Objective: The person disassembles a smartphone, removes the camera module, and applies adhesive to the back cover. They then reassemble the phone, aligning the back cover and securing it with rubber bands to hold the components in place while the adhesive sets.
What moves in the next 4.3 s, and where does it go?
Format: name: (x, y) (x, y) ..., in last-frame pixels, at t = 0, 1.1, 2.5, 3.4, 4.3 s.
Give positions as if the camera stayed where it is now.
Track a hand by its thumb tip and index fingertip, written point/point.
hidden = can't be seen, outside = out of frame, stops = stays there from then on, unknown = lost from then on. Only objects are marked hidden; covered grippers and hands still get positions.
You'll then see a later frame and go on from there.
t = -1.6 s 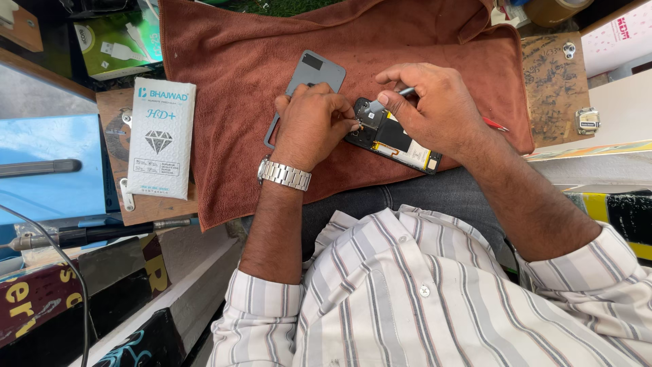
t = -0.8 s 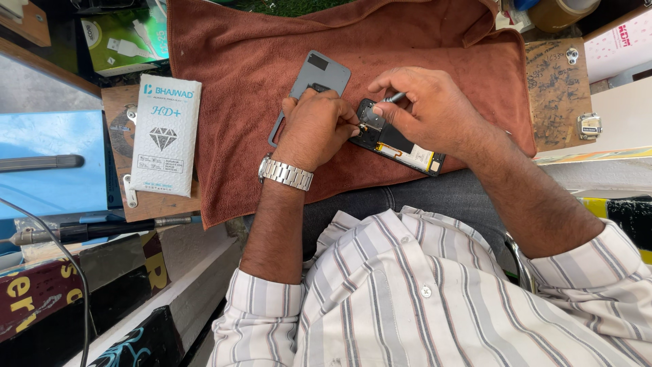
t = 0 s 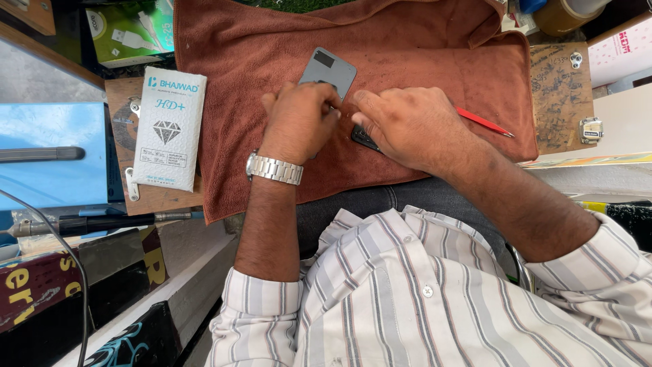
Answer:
grey precision screwdriver: hidden hidden (413, 87) (396, 89) hidden
opened smartphone with exposed battery: (365, 138) (365, 138) (404, 136) (404, 136) (399, 138)
left hand: (335, 117)/(337, 109) (335, 93)/(331, 87) (366, 104)/(365, 99) (367, 115)/(367, 99) (314, 90)/(314, 79)
right hand: (362, 122)/(369, 109) (363, 121)/(356, 104) (415, 77)/(414, 49) (395, 96)/(385, 69) (374, 82)/(380, 66)

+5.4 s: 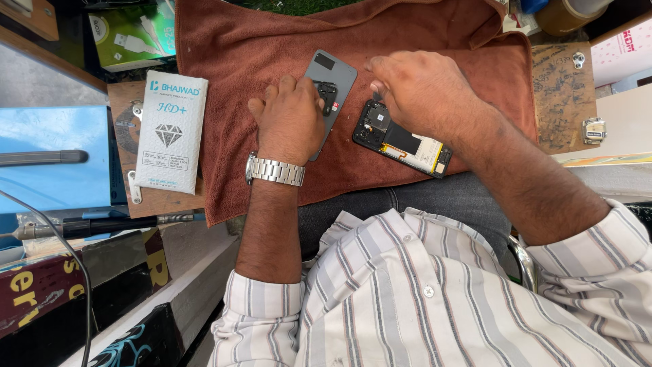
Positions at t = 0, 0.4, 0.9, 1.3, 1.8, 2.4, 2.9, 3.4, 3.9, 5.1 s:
grey precision screwdriver: (376, 95) (387, 94) (402, 92) (396, 102) (398, 100) (380, 109) (391, 105) (410, 98) (394, 108) hidden
left hand: (320, 102)/(309, 96) (356, 112)/(349, 106) (365, 115)/(362, 111) (367, 117)/(367, 114) (367, 121)/(373, 120) (362, 123)/(368, 120) (371, 132)/(368, 121) (377, 122)/(373, 117) (366, 132)/(375, 119) (328, 141)/(333, 127)
right hand: (378, 90)/(375, 70) (374, 88)/(374, 75) (397, 78)/(397, 67) (401, 106)/(385, 83) (391, 108)/(385, 91) (385, 120)/(379, 104) (396, 113)/(386, 98) (409, 104)/(405, 88) (397, 117)/(389, 102) (381, 107)/(373, 80)

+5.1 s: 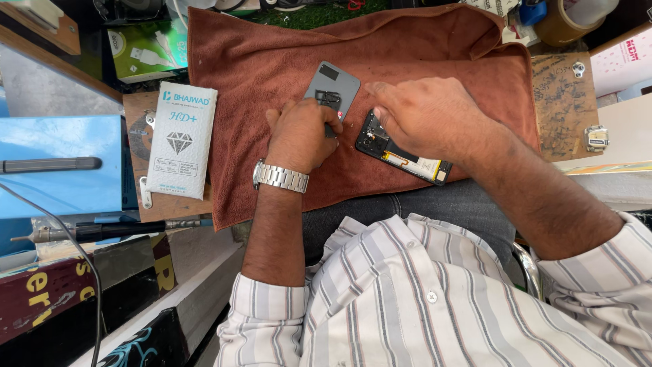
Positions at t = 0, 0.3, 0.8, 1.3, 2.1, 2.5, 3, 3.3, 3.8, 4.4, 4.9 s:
grey precision screwdriver: hidden hidden (375, 116) (404, 105) (396, 117) (384, 134) hidden hidden hidden hidden (409, 128)
opened smartphone with exposed battery: (402, 153) (402, 153) (402, 153) (407, 145) (410, 148) (393, 144) (364, 139) (364, 139) (364, 139) (364, 139) (409, 148)
left hand: (332, 148)/(337, 135) (340, 135)/(337, 132) (356, 121)/(342, 120) (372, 140)/(363, 132) (372, 143)/(364, 136) (362, 158)/(366, 148) (338, 131)/(339, 128) (320, 141)/(318, 137) (324, 128)/(322, 129) (350, 138)/(349, 129) (376, 150)/(371, 145)
right hand: (384, 116)/(376, 89) (384, 115)/(370, 83) (382, 122)/(380, 102) (398, 100)/(398, 93) (396, 122)/(388, 109) (388, 141)/(379, 132) (378, 148)/(363, 121) (380, 152)/(356, 117) (375, 147)/(356, 113) (372, 152)/(356, 121) (406, 125)/(405, 107)

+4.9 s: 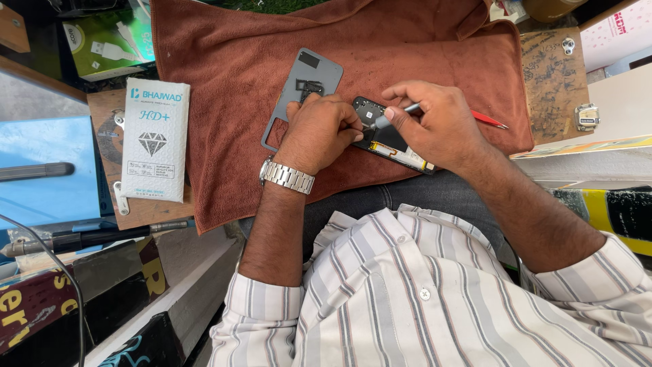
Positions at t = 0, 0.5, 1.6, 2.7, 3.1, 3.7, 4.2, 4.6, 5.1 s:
grey precision screwdriver: (393, 116) (392, 118) (377, 140) (415, 129) (427, 116) (430, 114) (426, 111) (429, 111) (403, 133)
opened smartphone with exposed battery: (392, 138) (390, 137) (376, 130) (393, 138) (405, 137) (411, 135) (405, 134) (398, 135) (363, 147)
left hand: (361, 140)/(356, 135) (367, 141)/(364, 136) (360, 153)/(367, 149) (374, 152)/(375, 138) (381, 129)/(379, 124) (383, 127)/(380, 126) (387, 136)/(383, 133) (386, 133)/(381, 128) (322, 113)/(308, 102)
right hand: (390, 113)/(388, 95) (392, 124)/(389, 106) (386, 149)/(376, 138) (417, 129)/(417, 117) (427, 119)/(434, 98) (428, 118)/(446, 86) (412, 122)/(454, 82) (409, 120)/(466, 85) (385, 145)/(419, 106)

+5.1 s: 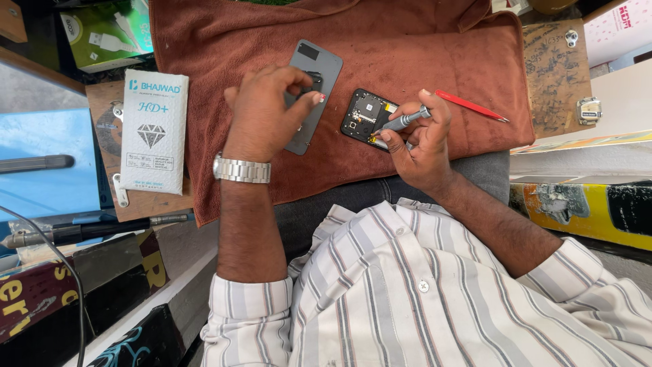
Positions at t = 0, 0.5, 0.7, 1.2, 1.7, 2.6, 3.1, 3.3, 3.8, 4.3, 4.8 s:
grey precision screwdriver: (402, 122) (387, 130) (374, 140) hidden hidden hidden (416, 125) (443, 125) (478, 119) (481, 114) (492, 113)
opened smartphone with exposed battery: (385, 124) (385, 124) (385, 124) (385, 124) (385, 124) (385, 124) (385, 124) (385, 124) (385, 124) (435, 116) (421, 115)
left hand: (321, 102)/(307, 91) (297, 111)/(294, 99) (302, 118)/(299, 113) (309, 145)/(302, 138) (304, 121)/(299, 119) (307, 126)/(306, 128) (307, 109)/(307, 106) (314, 117)/(310, 114) (319, 98)/(312, 92) (397, 155)/(389, 156) (383, 162)/(381, 158)
right hand: (384, 135)/(420, 95) (378, 141)/(396, 106) (383, 139)/(382, 134) (375, 130)/(368, 102) (369, 134)/(369, 116) (370, 141)/(360, 115) (422, 117)/(421, 96) (450, 117)/(451, 99) (485, 114)/(511, 92) (468, 114)/(509, 92) (482, 111)/(542, 84)

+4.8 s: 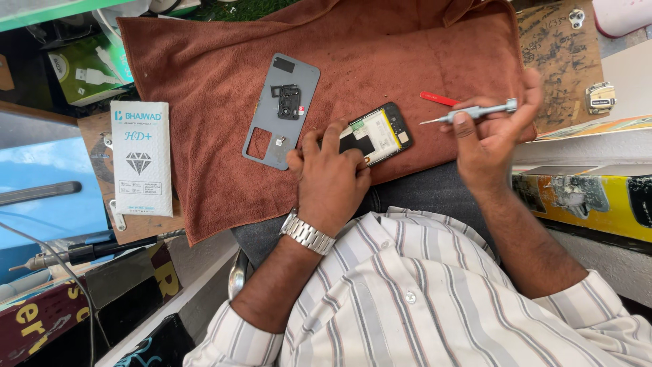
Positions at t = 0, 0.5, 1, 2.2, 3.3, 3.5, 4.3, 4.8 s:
grey precision screwdriver: (471, 113) (442, 126) (432, 117) (390, 106) (406, 98) (409, 97) (430, 105) (423, 105)
opened smartphone with exposed battery: (365, 141) (379, 129) (376, 137) (357, 153) (354, 150) (354, 150) (373, 143) (369, 147)
left hand: (362, 173)/(360, 169) (393, 156)/(390, 146) (391, 139)/(389, 129) (336, 130)/(333, 113) (280, 132)/(270, 135) (323, 126)/(317, 127) (390, 125)/(387, 121) (391, 124)/(390, 118)
right hand: (459, 112)/(521, 78) (434, 131)/(471, 89) (419, 131)/(440, 95) (391, 96)/(385, 74) (385, 102)/(380, 87) (408, 90)/(405, 72) (432, 103)/(429, 82) (424, 107)/(421, 82)

